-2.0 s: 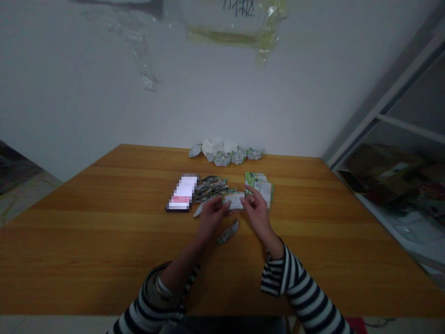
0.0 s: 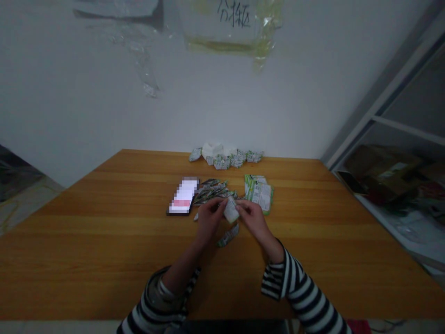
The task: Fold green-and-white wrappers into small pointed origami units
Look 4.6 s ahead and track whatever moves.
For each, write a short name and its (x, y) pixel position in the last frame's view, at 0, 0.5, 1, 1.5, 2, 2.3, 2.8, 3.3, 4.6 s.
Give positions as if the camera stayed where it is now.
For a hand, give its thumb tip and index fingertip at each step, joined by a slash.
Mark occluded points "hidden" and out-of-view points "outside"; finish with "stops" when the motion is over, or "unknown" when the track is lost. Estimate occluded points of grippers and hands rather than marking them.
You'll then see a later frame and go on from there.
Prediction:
green-and-white paper wrapper: (231, 210) (239, 211) (239, 216) (238, 212) (239, 201) (238, 208) (239, 207) (242, 206) (234, 205)
left hand: (229, 203)/(231, 203) (234, 206)/(235, 201) (235, 209)/(233, 211) (232, 207)/(230, 211) (233, 208)/(232, 208) (234, 206)/(232, 202) (234, 205)/(233, 203) (235, 206)/(234, 202) (230, 206)/(231, 207)
right hand: (237, 207)/(233, 207) (242, 204)/(237, 205) (238, 207)/(239, 209) (234, 210)/(235, 207) (237, 206)/(240, 207) (237, 204)/(239, 210) (238, 202)/(241, 205) (239, 203)/(246, 191) (235, 208)/(236, 209)

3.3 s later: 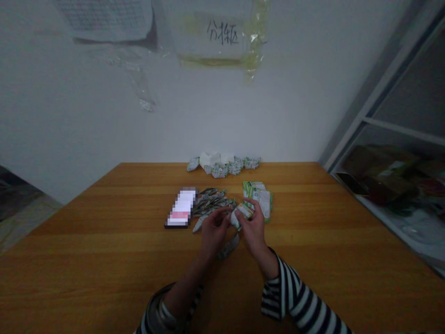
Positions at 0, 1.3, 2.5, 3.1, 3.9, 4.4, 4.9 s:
green-and-white paper wrapper: (241, 214) (233, 214) (228, 218) (226, 219) (225, 217) (227, 222) (231, 221)
left hand: (233, 215)/(232, 210) (228, 214)/(230, 216) (225, 209)/(228, 213) (224, 209)/(226, 211) (221, 208)/(222, 209) (226, 211)/(226, 212) (230, 212)/(231, 212)
right hand: (237, 211)/(244, 197) (233, 217)/(234, 217) (236, 221)/(224, 210) (235, 222)/(224, 209) (236, 213)/(231, 202) (229, 221)/(226, 219) (232, 217)/(230, 220)

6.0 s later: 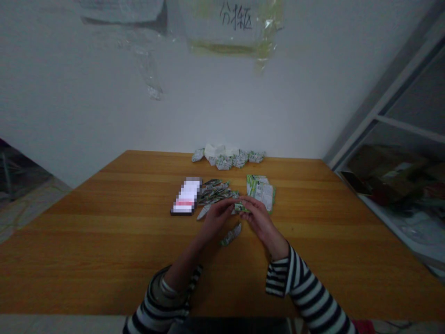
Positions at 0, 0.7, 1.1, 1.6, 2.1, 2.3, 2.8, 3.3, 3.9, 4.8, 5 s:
left hand: (236, 207)/(239, 201) (233, 203)/(228, 201) (233, 203)/(229, 198) (232, 201)/(237, 198) (234, 204)/(238, 205) (235, 205)/(239, 196) (238, 212)/(239, 194) unknown
right hand: (243, 202)/(240, 198) (237, 205)/(242, 203) (238, 204)/(240, 201) (235, 206)/(235, 201) (236, 207)/(233, 204) (237, 208)/(235, 202) (236, 209)/(236, 203) (241, 204)/(238, 202) (239, 207)/(236, 199) (242, 205)/(239, 197) (243, 204)/(240, 197)

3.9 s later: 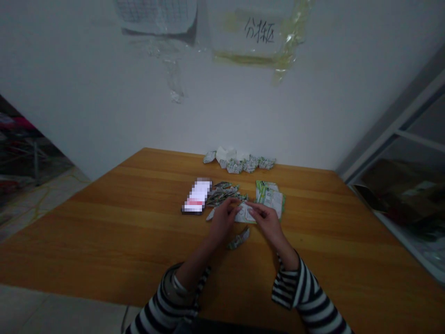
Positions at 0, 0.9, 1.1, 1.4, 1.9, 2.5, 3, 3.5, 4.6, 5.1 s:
green-and-white paper wrapper: (244, 213) (246, 207) (247, 207) (247, 209) (244, 208) (247, 202) (245, 204) (244, 206) (244, 207) (246, 204)
left hand: (241, 208)/(240, 204) (247, 214)/(246, 202) (246, 214)/(247, 201) (245, 210)/(247, 203) (241, 204)/(240, 202) (243, 208)/(242, 202) (242, 206)/(240, 202) (241, 204)/(236, 194) (242, 206)/(242, 197) (243, 208)/(242, 198)
right hand: (250, 211)/(246, 203) (253, 209)/(250, 202) (253, 209)/(250, 202) (259, 205)/(250, 204) (253, 207)/(248, 199) (255, 207)/(254, 206) (252, 207)/(252, 207) (252, 208)/(253, 204) (248, 213)/(246, 203) (258, 207)/(251, 199)

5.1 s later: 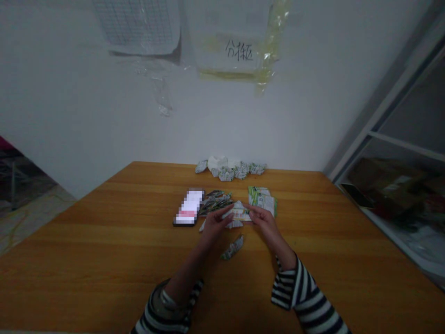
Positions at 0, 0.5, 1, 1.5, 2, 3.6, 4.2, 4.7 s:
green-and-white paper wrapper: (238, 212) (238, 211) (239, 213) (237, 214) (237, 215) (242, 219) (242, 220) (241, 225)
right hand: (250, 213)/(243, 206) (248, 213)/(244, 208) (245, 216)/(242, 207) (244, 218)/(242, 210) (247, 215)/(242, 213) (240, 220)/(242, 218) (240, 221)/(242, 209) (242, 217)/(238, 211)

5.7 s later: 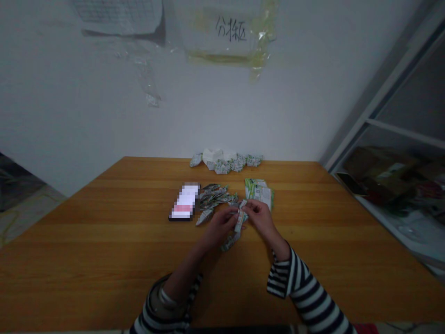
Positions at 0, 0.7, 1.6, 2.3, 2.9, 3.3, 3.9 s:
green-and-white paper wrapper: (241, 216) (234, 212) (233, 210) (235, 208) (241, 210) (236, 209) (239, 212)
left hand: (242, 216)/(243, 214) (228, 215)/(235, 200) (233, 209)/(230, 201) (234, 208)/(233, 203) (235, 209)/(237, 203) (232, 208)/(232, 201) (234, 217)/(239, 204)

